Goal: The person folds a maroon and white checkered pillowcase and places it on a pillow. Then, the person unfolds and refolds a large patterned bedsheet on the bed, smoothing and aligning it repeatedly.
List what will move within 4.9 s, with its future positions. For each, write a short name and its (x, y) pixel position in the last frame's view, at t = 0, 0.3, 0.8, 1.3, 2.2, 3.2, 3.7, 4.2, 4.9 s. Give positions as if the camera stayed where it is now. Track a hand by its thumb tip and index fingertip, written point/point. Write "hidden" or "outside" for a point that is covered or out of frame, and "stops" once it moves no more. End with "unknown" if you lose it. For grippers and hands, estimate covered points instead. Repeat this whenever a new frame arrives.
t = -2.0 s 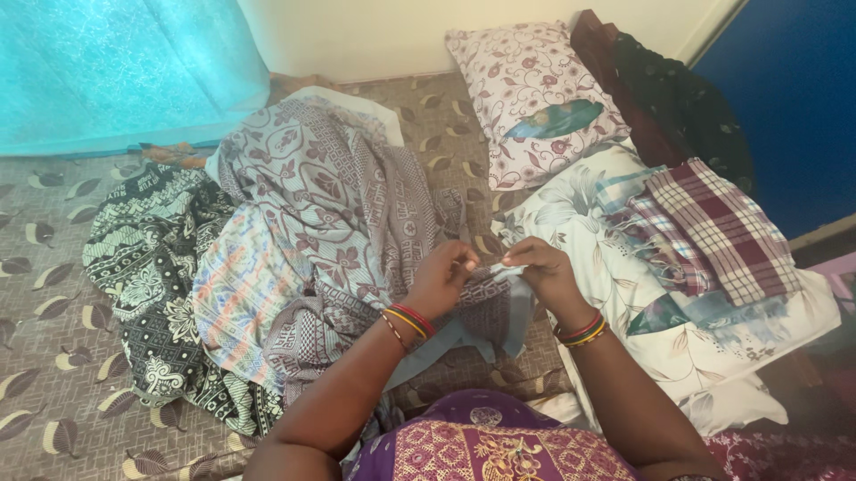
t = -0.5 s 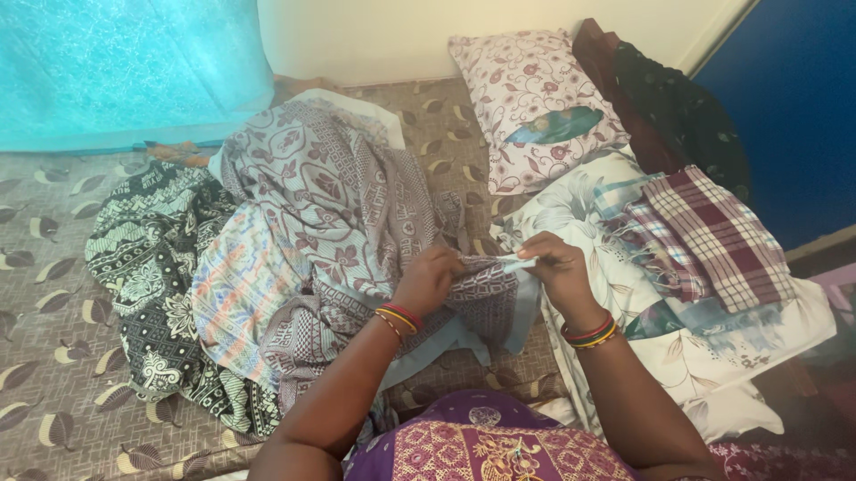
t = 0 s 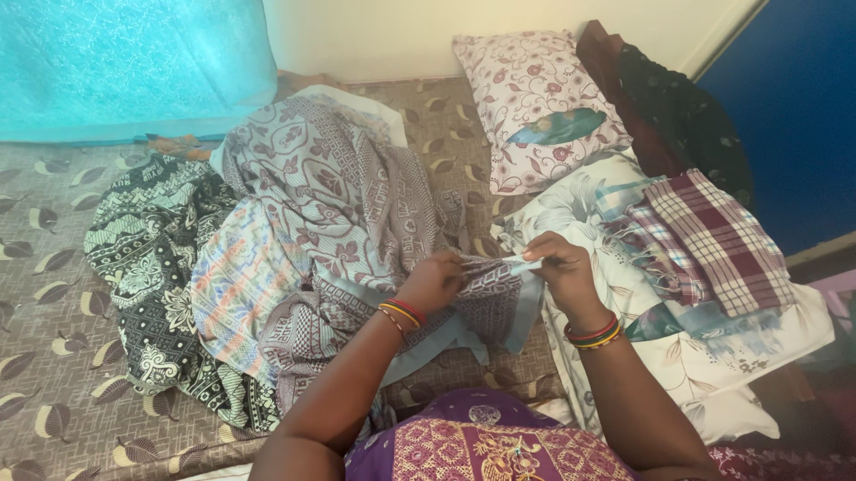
grey and maroon patterned bedsheet: (358, 224) (359, 224) (363, 225) (364, 226) (363, 220) (381, 229) (394, 227) (386, 229) (397, 227)
left hand: (460, 281)/(459, 278) (449, 268)/(442, 267) (444, 253)/(443, 250) (465, 279)/(461, 269) (471, 284)/(473, 274) (401, 205)/(408, 200) (392, 242)/(397, 241) (324, 232)/(321, 230) (444, 232)/(455, 223)
right hand: (532, 275)/(529, 262) (537, 274)/(534, 261) (548, 257)/(551, 245) (567, 233)/(573, 221) (498, 299)/(505, 289) (519, 331)/(521, 324) (540, 334)/(540, 324) (595, 316)/(583, 303) (637, 335)/(617, 319)

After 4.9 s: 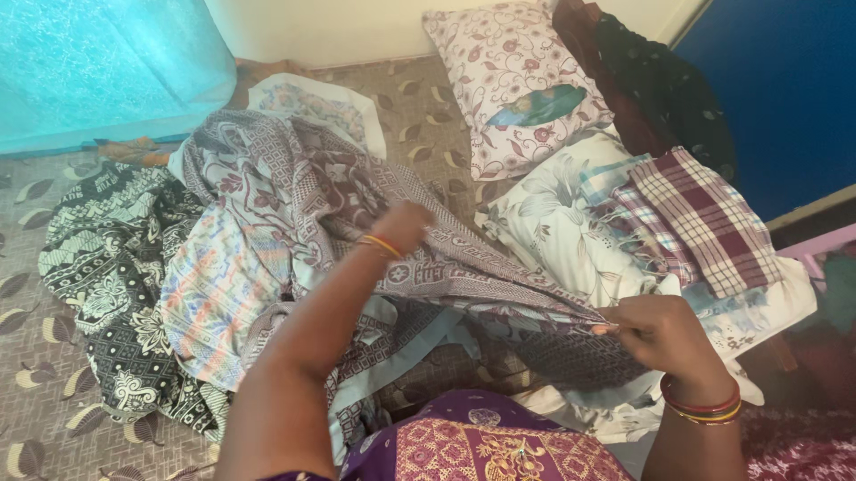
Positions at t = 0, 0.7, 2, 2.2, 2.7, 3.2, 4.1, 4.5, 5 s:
grey and maroon patterned bedsheet: (368, 234) (379, 243) (388, 241) (387, 238) (392, 240) (404, 238) (347, 254) (378, 248) (406, 256)
left hand: (418, 230)/(429, 220) (392, 228)/(397, 222) (388, 249)/(389, 244) (395, 254)/(401, 249) (408, 249)/(405, 245) (386, 169)/(382, 174) (506, 285)/(498, 267) (390, 266)/(399, 252) (277, 242)/(288, 229)
right hand: (623, 331)/(602, 317) (619, 302)/(615, 289) (640, 240)/(646, 231) (642, 237)/(648, 229) (650, 224)/(656, 215) (694, 190)/(697, 194) (520, 289)/(520, 279) (574, 291)/(577, 281) (612, 260)/(614, 246)

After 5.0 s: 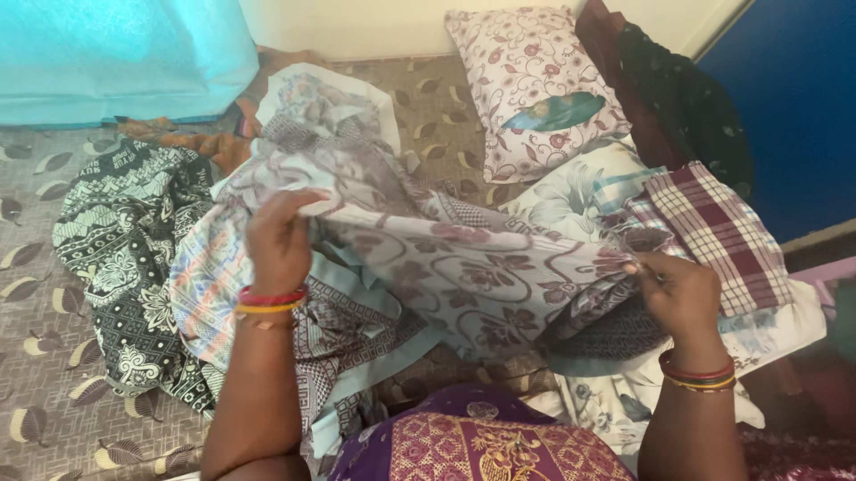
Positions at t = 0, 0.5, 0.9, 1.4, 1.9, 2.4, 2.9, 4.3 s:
grey and maroon patterned bedsheet: (428, 247) (458, 268) (500, 248) (481, 106) (390, 261) (393, 251) (368, 231) (377, 242)
left hand: (304, 224)/(316, 212) (379, 296)/(384, 277) (314, 242)/(315, 241) (37, 134)/(24, 116) (198, 359)/(203, 355) (263, 196)/(257, 190) (545, 259)/(557, 250) (348, 205)/(343, 203)
right hand: (632, 267)/(635, 254) (764, 254)/(761, 234) (780, 220)/(777, 205) (721, 195)/(718, 183) (662, 220)/(663, 205) (647, 258)/(642, 249) (573, 276)/(565, 262) (593, 277)/(583, 271)

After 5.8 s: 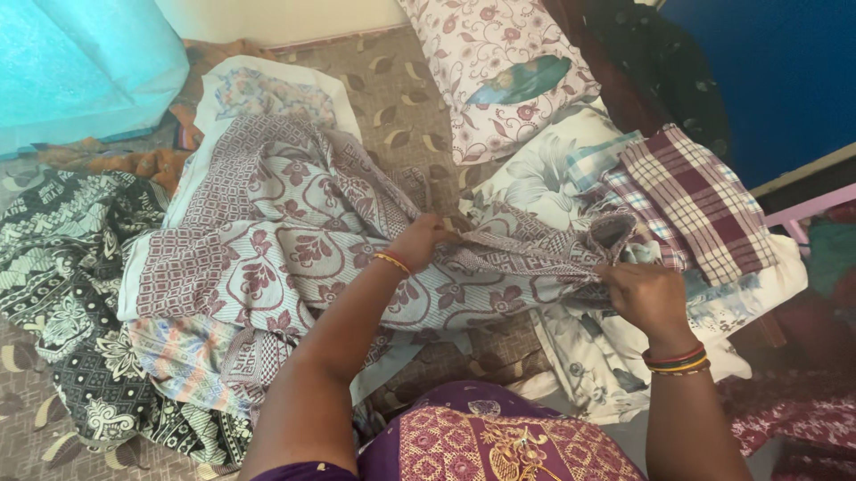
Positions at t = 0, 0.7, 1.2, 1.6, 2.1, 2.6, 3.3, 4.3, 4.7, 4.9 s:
grey and maroon patterned bedsheet: (348, 243) (347, 242) (348, 241) (349, 241) (349, 241) (348, 242) (349, 241) (327, 253) (312, 262) (311, 259)
left hand: (436, 244)/(458, 239) (420, 223)/(418, 213) (424, 249)/(410, 238) (424, 209)/(427, 189) (421, 210)/(430, 202) (446, 247)/(443, 232) (441, 253)/(439, 244) (445, 234)/(438, 229) (483, 246)/(471, 244) (480, 254)/(473, 244)
right hand: (606, 274)/(599, 272) (605, 271)/(598, 271) (610, 263)/(609, 264) (606, 251)/(605, 244) (594, 242)/(595, 233) (584, 236)/(589, 227) (592, 238)/(594, 229) (556, 239)/(564, 230) (480, 267)/(472, 239) (481, 266)/(477, 253)

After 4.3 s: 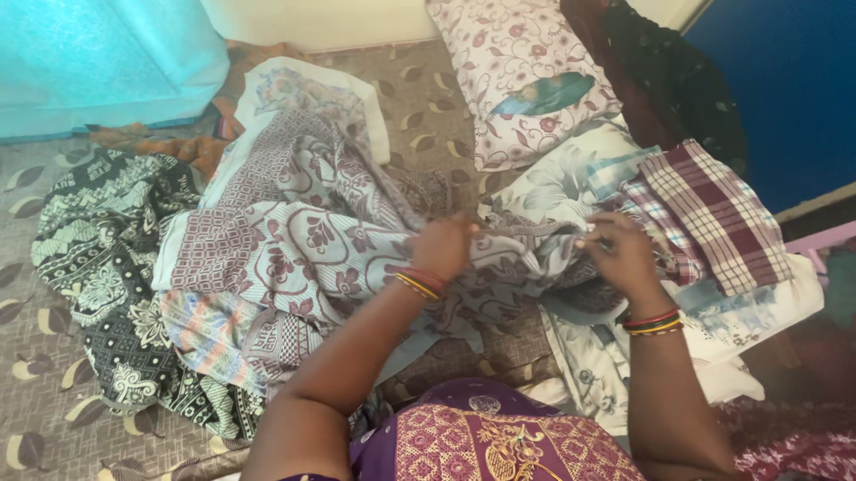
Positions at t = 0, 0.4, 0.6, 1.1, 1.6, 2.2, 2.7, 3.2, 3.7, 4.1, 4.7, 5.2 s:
left hand: (469, 232)/(463, 227) (507, 245)/(495, 242) (503, 252)/(496, 242) (389, 229)/(389, 221) (423, 278)/(419, 263) (405, 228)/(409, 224) (394, 264)/(405, 255) (419, 250)/(420, 246) (427, 248)/(422, 245) (436, 255)/(441, 243) (437, 277)/(434, 265) (455, 275)/(468, 254)
right hand: (579, 244)/(587, 235) (502, 265)/(496, 237) (503, 264)/(500, 252) (528, 265)/(529, 256) (534, 282)/(527, 274) (537, 302)/(530, 295) (538, 304)/(531, 296) (543, 307)/(534, 300) (546, 295)/(538, 288) (548, 293)/(539, 285) (548, 292)/(539, 286) (541, 303)/(531, 294)

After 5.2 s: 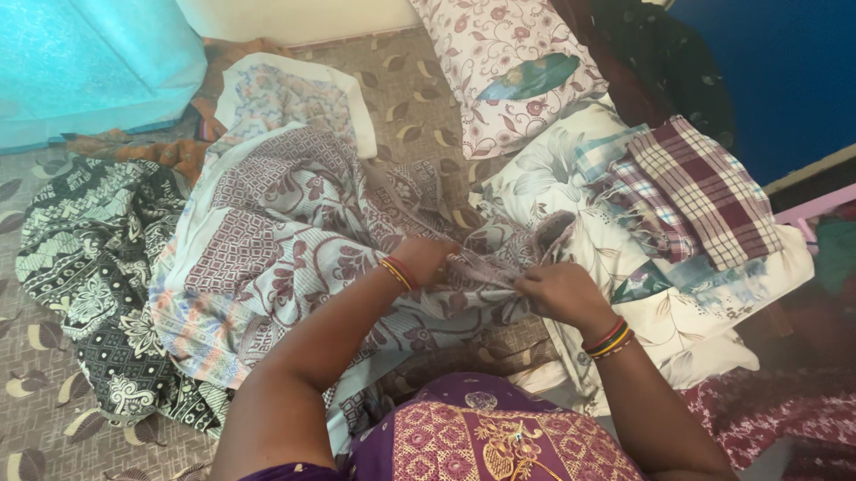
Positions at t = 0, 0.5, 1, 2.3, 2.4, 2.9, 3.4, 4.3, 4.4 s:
grey and maroon patterned bedsheet: (348, 249) (345, 246) (343, 248) (339, 259) (341, 257) (346, 263) (370, 259) (359, 259) (357, 257)
left hand: (445, 271)/(456, 249) (447, 267)/(445, 262) (388, 266)/(393, 260) (477, 303)/(482, 290) (470, 308)/(471, 299) (437, 319)/(437, 316) (405, 248)/(418, 237) (403, 269)/(393, 266) (398, 267)/(389, 267)
right hand: (531, 296)/(521, 287) (529, 298)/(517, 291) (526, 300)/(516, 292) (522, 303)/(510, 294) (523, 302)/(509, 293) (574, 251)/(566, 243) (647, 148)/(639, 154) (653, 145)/(644, 147) (663, 147)/(651, 147)

